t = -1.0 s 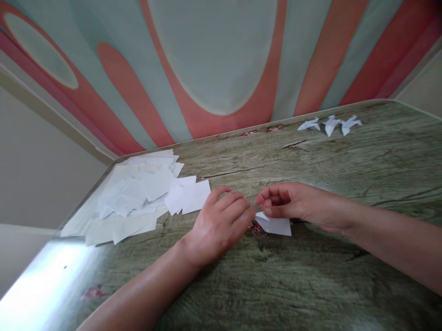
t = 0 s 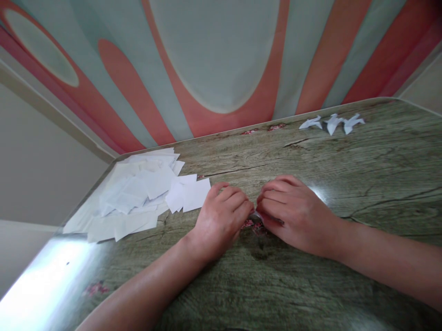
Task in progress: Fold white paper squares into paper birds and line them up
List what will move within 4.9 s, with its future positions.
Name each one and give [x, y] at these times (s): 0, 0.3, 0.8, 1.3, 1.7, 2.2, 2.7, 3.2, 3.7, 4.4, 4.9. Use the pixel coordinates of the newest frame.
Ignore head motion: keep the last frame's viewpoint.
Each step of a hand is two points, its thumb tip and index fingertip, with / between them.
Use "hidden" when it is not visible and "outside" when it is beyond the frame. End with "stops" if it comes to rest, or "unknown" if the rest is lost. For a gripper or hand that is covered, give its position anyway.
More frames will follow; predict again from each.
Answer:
partly folded white paper bird: [257, 216] [256, 215] [261, 215] [265, 216] [262, 215] [260, 209] [258, 207] [258, 207] [258, 206] [258, 205] [257, 190]
left hand: [250, 212]/[250, 212] [252, 211]/[252, 213] [243, 204]/[247, 208] [249, 209]/[254, 212] [245, 207]/[250, 209] [243, 203]/[247, 206] [240, 201]/[245, 204] [240, 202]/[245, 204] [237, 203]/[246, 205] [237, 202]/[246, 205] [240, 184]/[248, 186]
right hand: [261, 213]/[265, 218] [261, 212]/[262, 219] [262, 208]/[256, 211] [260, 207]/[257, 210] [260, 207]/[254, 208] [261, 210]/[254, 202] [263, 198]/[257, 196] [263, 205]/[254, 199] [262, 198]/[259, 196] [262, 200]/[255, 196] [265, 182]/[263, 183]

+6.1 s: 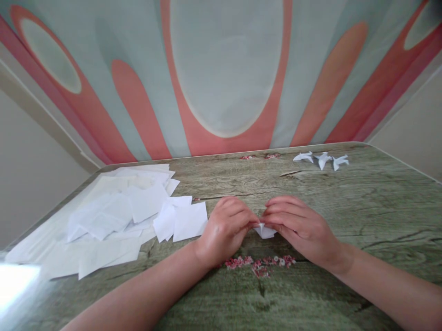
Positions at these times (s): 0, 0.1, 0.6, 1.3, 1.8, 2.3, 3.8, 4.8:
left hand: [255, 222]/[260, 226] [255, 223]/[260, 227] [258, 226]/[261, 229] [256, 224]/[264, 234] [259, 227]/[258, 223] [259, 227]/[261, 228] [264, 225]/[266, 224] [263, 225]/[264, 226]
right hand: [271, 224]/[262, 225] [273, 225]/[264, 227] [271, 229]/[266, 230] [270, 229]/[269, 234] [268, 222]/[267, 224] stops

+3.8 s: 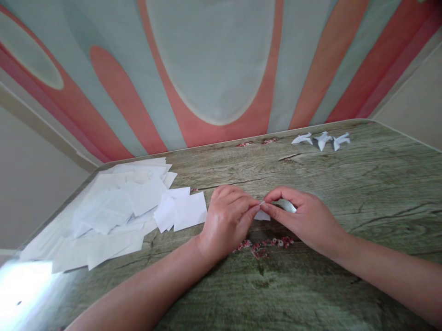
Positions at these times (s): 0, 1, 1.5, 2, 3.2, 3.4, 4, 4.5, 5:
partly folded white paper bird: [262, 214] [263, 215] [264, 216] [264, 216] [257, 206] [259, 208] [266, 206] [268, 213] [264, 215]
left hand: [259, 209]/[261, 208] [259, 210]/[260, 211] [260, 208]/[259, 209] [259, 208]/[259, 209] [258, 206]/[258, 213] [257, 209]/[258, 213] [263, 211]/[260, 213] [260, 212]/[258, 217] [258, 213]/[256, 216]
right hand: [265, 205]/[265, 208] [265, 205]/[265, 209] [265, 204]/[265, 207] [264, 205]/[265, 206] [267, 215]/[258, 219] [264, 212]/[260, 214] [263, 203]/[265, 206] [264, 204]/[262, 201] [265, 205]/[266, 206]

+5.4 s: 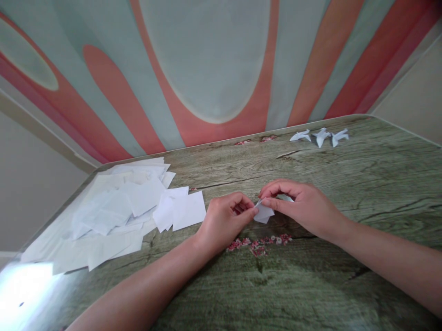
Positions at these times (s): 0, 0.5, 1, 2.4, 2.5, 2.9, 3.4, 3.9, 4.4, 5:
partly folded white paper bird: [263, 212] [263, 211] [263, 209] [273, 223] [273, 224] [271, 221] [268, 223] [260, 217] stops
left hand: [257, 210]/[255, 214] [257, 210]/[255, 214] [257, 207]/[257, 203] [264, 209]/[256, 207] [265, 210]/[256, 208] [263, 208]/[258, 207] [263, 212]/[259, 213] [260, 209]/[256, 208] [263, 218]/[259, 214] [262, 216]/[256, 216]
right hand: [263, 200]/[263, 202] [264, 202]/[266, 201] [265, 199]/[258, 199] [261, 208]/[262, 209] [261, 208]/[262, 209] [261, 208]/[263, 208] [262, 202]/[262, 207] [260, 210]/[261, 214] [259, 213]/[265, 217] [259, 214]/[264, 221]

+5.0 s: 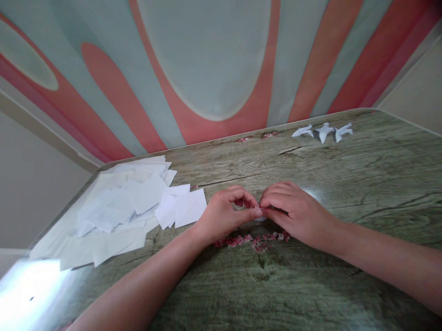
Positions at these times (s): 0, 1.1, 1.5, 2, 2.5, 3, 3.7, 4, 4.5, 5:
partly folded white paper bird: [260, 216] [260, 216] [257, 207] [259, 204] [257, 202] [254, 199] [255, 197] [256, 196] [258, 199] [260, 201]
left hand: [264, 213]/[257, 212] [263, 212]/[257, 211] [263, 209]/[256, 211] [258, 206]/[257, 208] [257, 206]/[254, 207] [257, 207]/[254, 208] [255, 209]/[255, 208] [254, 209]/[256, 212] [257, 206]/[254, 209] [255, 205]/[255, 207]
right hand: [261, 211]/[265, 217] [261, 211]/[266, 218] [261, 210]/[267, 217] [262, 204]/[260, 201] [265, 200]/[266, 204] [265, 203]/[264, 204] [264, 204]/[264, 206] [264, 206]/[262, 209] [265, 197]/[265, 200] [264, 197]/[260, 189]

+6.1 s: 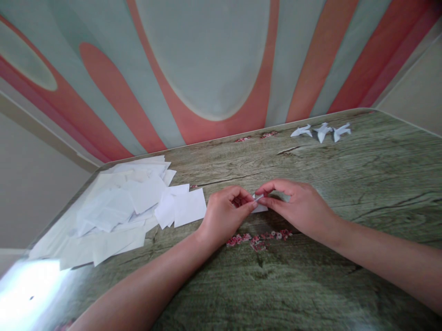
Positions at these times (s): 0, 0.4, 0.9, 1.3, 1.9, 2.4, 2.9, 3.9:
partly folded white paper bird: [259, 204] [258, 204] [257, 203] [261, 209] [270, 222] [268, 220] [265, 212] [252, 208]
left hand: [256, 203]/[253, 206] [256, 206]/[254, 207] [252, 208]/[248, 212] [249, 203]/[248, 206] [261, 208]/[254, 209] [257, 204]/[252, 205] [253, 200]/[248, 200] [253, 201]/[248, 199]
right hand: [261, 199]/[258, 197] [260, 202]/[261, 203] [263, 201]/[266, 208] [267, 194]/[259, 194] [261, 207]/[262, 212] [259, 209]/[260, 215] [261, 205]/[257, 205] [259, 209]/[259, 213]

